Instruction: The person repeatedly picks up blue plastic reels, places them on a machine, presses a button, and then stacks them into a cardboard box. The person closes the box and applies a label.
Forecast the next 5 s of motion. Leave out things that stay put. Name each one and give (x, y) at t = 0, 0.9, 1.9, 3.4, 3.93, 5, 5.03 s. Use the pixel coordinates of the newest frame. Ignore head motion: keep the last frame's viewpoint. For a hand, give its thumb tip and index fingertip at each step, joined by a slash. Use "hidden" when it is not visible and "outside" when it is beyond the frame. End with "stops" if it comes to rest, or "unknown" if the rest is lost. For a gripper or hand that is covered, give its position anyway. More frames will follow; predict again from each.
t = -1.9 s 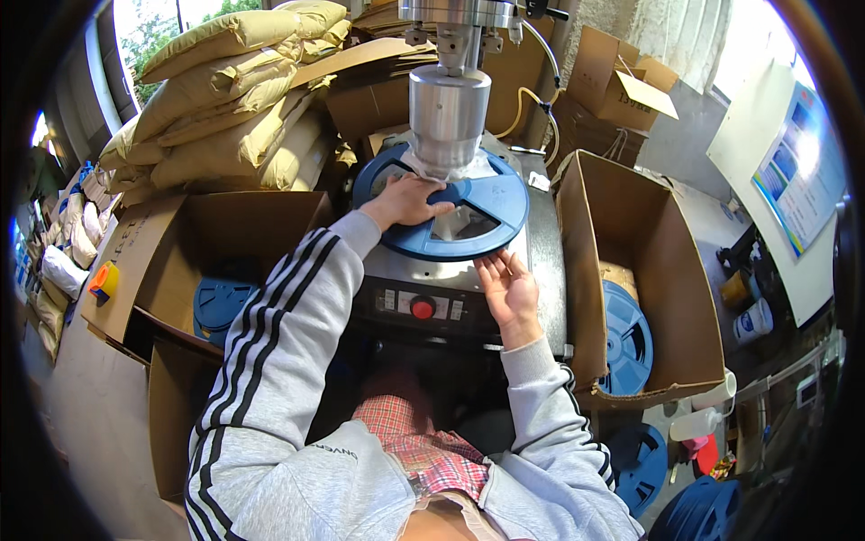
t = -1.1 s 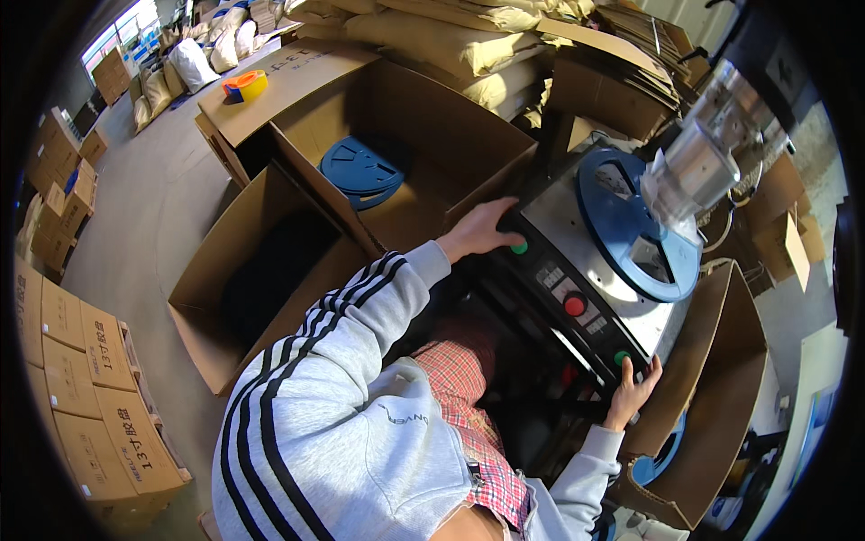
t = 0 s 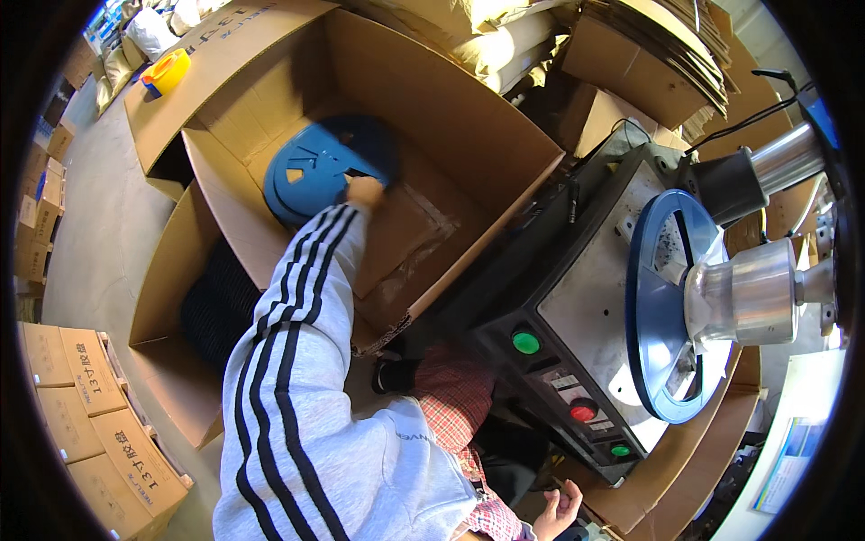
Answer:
blue plastic reel: (676, 306) (676, 306) (676, 306) (676, 306) (676, 306) (649, 417) (640, 449)
blue reel half with hub: (328, 168) (375, 184) (294, 175) outside outside (323, 517) (323, 511)
blue plastic reel half: hidden hidden (636, 454) (548, 535) (508, 536) (297, 454) (296, 451)
left hand: (373, 192)/(368, 191) (389, 205)/(390, 177) (258, 227)/(332, 106) outside/(576, 502) outside/(591, 477) outside/(416, 429) outside/(405, 431)
right hand: (558, 488)/(572, 477) (560, 497)/(571, 488) (618, 461)/(641, 429) outside/(602, 495) outside/(626, 484) (654, 419)/(686, 378) (638, 444)/(673, 405)

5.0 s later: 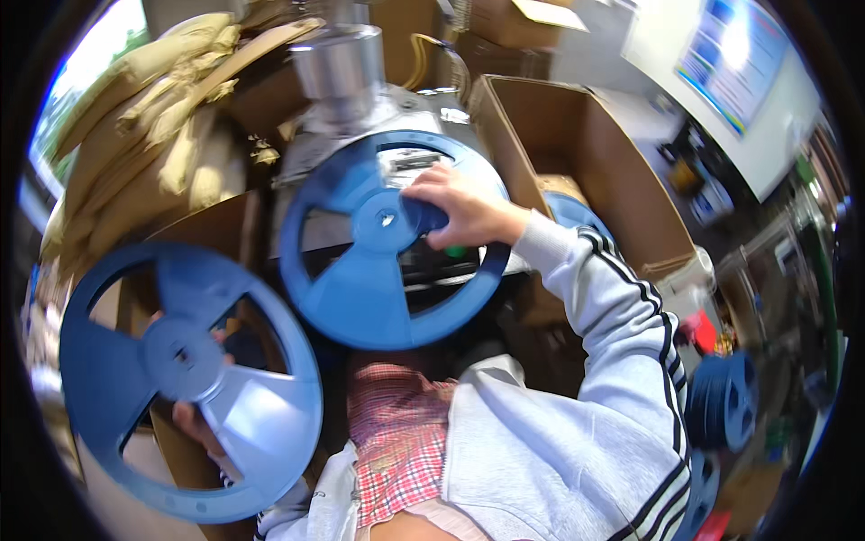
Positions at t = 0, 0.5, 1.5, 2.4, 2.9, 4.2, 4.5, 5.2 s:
blue plastic reel: (389, 233) (681, 366) (641, 364) stops
blue reel half with hub: (189, 375) (211, 315) (380, 285) (369, 160) stops
blue plastic reel half: (189, 375) (211, 315) (380, 285) (369, 160) stops
blue reel half with hub: (227, 340) (227, 340) (227, 340) (227, 340) (227, 340) (241, 307) (217, 303) (183, 249)
blue plastic reel half: (587, 247) (587, 247) (587, 247) (587, 247) (587, 247) (587, 247) (587, 247) (567, 244)
left hand: (201, 399)/(192, 316) (324, 358)/(310, 308) (372, 317)/(370, 238) (381, 162)/(367, 145) (294, 267)/(268, 236) (270, 307)/(253, 306) (241, 313)/(228, 288) (163, 300)/(156, 227)
right hand: (435, 234)/(405, 193) (671, 386)/(693, 381) (449, 269)/(416, 258) (465, 163)/(432, 170) (473, 253)/(492, 226) (539, 322)/(539, 307) (583, 230)/(584, 219) (563, 260)/(553, 233)

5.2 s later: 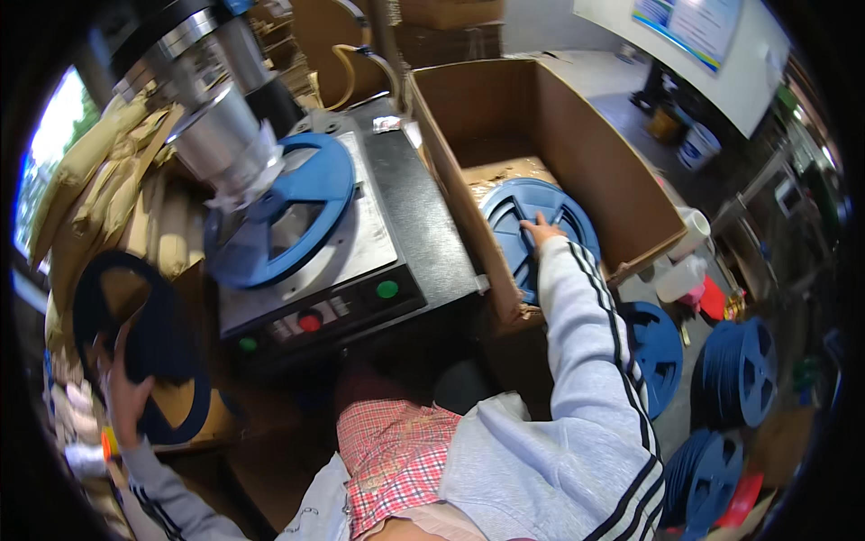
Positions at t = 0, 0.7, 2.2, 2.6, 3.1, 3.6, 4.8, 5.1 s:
blue reel half with hub: (278, 208) (278, 208) (278, 208) (278, 208) (292, 199) (387, 331) (634, 369) (634, 369)
blue plastic reel half: (278, 208) (278, 208) (278, 208) (278, 208) (292, 199) (387, 331) (634, 369) (634, 369)
blue reel half with hub: (139, 348) (208, 392) (265, 425) (211, 430) (170, 451) (176, 433) (325, 351) (288, 250)
blue plastic reel half: (538, 233) (429, 313) (298, 408) (223, 421) (172, 451) (176, 433) (327, 348) (291, 249)
left hand: (145, 384)/(120, 325) (244, 406)/(199, 327) (308, 443)/(296, 358) (234, 449)/(229, 353) (179, 471)/(164, 410) (189, 455)/(184, 405) (318, 396)/(300, 320) (295, 264)/(283, 217)
right hand: (536, 251)/(520, 223) (410, 356)/(417, 221) (326, 446)/(306, 341) (286, 349)/(275, 276) (314, 193)/(294, 161) (463, 334)/(419, 300) (373, 354)/(341, 329) (343, 233)/(315, 239)

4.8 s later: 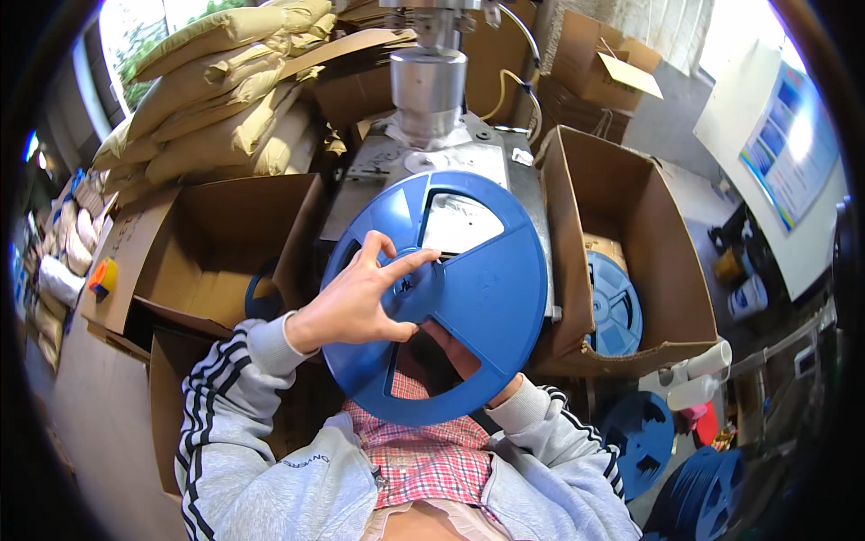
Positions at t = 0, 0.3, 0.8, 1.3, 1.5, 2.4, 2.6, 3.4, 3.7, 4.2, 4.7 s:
blue reel half with hub: (432, 293) (414, 206) (429, 174) stops
blue plastic reel half: (432, 293) (414, 206) (429, 174) stops
blue reel half with hub: (264, 291) (264, 291) (264, 291) (264, 291) (264, 291) (283, 288) (290, 290) (215, 221) (196, 202) (200, 273) (220, 279)
blue plastic reel half: (611, 304) (611, 304) (611, 304) (611, 304) (611, 304) (611, 304) (611, 304) (611, 304) (611, 304) (592, 305) (622, 265)
left hand: (405, 329)/(434, 256) (415, 219)/(421, 177) (435, 181)/(430, 162) (367, 180)/(357, 150) (339, 256)/(320, 214) (301, 283)/(292, 276) (310, 292)/(309, 284) (217, 240)/(218, 198) (197, 225)/(182, 180) (255, 258)/(241, 214) (251, 288)/(237, 225)
right hand: (479, 312)/(454, 283) (471, 215)/(443, 209) (488, 201)/(461, 191) (514, 266)/(532, 247) (496, 283)/(523, 262) (527, 344)/(534, 327) (534, 363)/(542, 346) (508, 355)/(510, 337) (617, 257)/(619, 241) (577, 314)/(582, 289) (610, 285)/(626, 248)

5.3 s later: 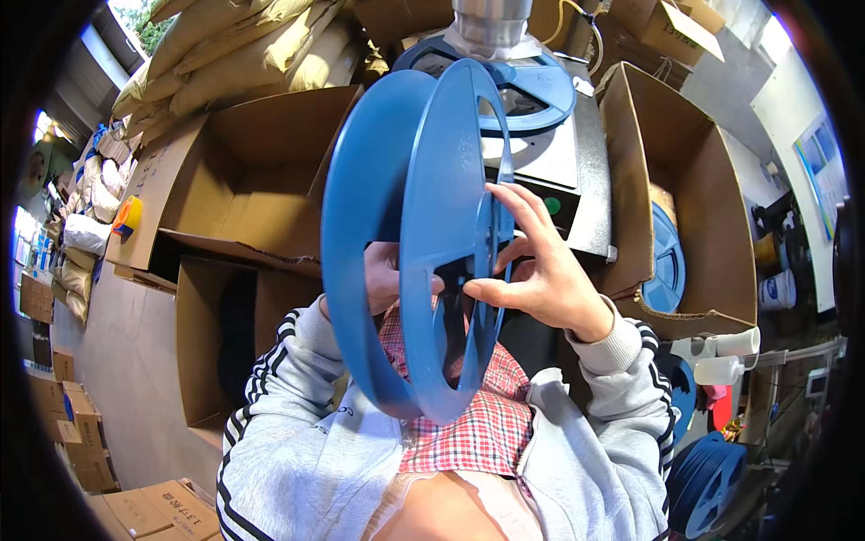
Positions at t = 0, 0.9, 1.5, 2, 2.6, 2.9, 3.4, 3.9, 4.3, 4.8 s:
blue reel half with hub: (507, 84) (507, 84) (507, 84) (486, 88) (480, 84) (492, 142) (715, 398) (668, 404) stops
blue plastic reel half: (507, 84) (507, 84) (507, 84) (486, 88) (480, 84) (492, 142) (715, 398) (668, 404) stops
blue reel half with hub: (376, 241) (398, 255) (368, 251) (272, 228) (240, 223) (223, 220) (256, 181) (270, 188) (485, 202) (482, 88)
blue plastic reel half: (459, 243) (451, 253) (422, 248) (275, 229) (240, 224) (224, 220) (256, 181) (271, 188) (484, 202) (482, 89)
left hand: (441, 275)/(441, 221) (460, 291)/(473, 216) (427, 286)/(443, 207) (267, 247)/(289, 176) (212, 244)/(233, 182) (201, 230)/(235, 173) (269, 212)/(295, 170) (271, 234)/(294, 157) (456, 231)/(488, 152) (488, 101)/(484, 76)
right hand: (470, 298)/(490, 190) (458, 307)/(474, 202) (429, 297)/(451, 194) (520, 107)/(521, 73) (501, 99)/(504, 75) (523, 160)/(516, 125) (692, 420)/(712, 423) (663, 358)/(679, 356) (535, 231)/(506, 201) (543, 118)/(515, 104)

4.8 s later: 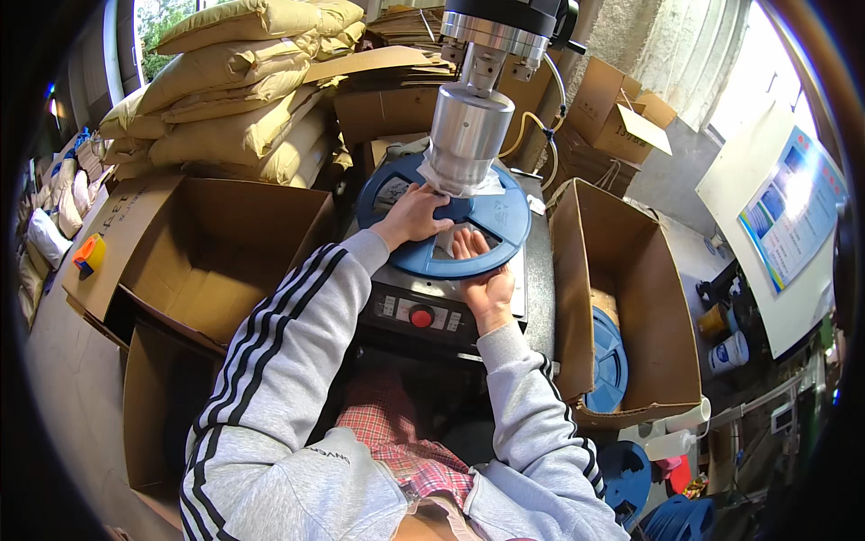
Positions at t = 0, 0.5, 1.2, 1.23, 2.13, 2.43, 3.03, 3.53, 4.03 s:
stack of blue plastic reels: (624, 477) (624, 477) (624, 477) (624, 477) (608, 488) (609, 489) (609, 489) (666, 500) (324, 498)
left hand: (447, 225)/(446, 199) (452, 222)/(449, 199) (339, 289)/(322, 259) (340, 290)/(324, 262) (366, 350)/(371, 338) (393, 379)/(398, 369) (409, 420)/(413, 409) (406, 450)/(417, 435) outside/(456, 527)
right hand: (497, 244)/(471, 230) (504, 250)/(484, 233) (494, 336)/(525, 320) (494, 334)/(524, 320) (554, 489)/(573, 486) (573, 499)/(585, 489) (579, 492)/(593, 486) (673, 498)/(672, 504) outside/(427, 534)

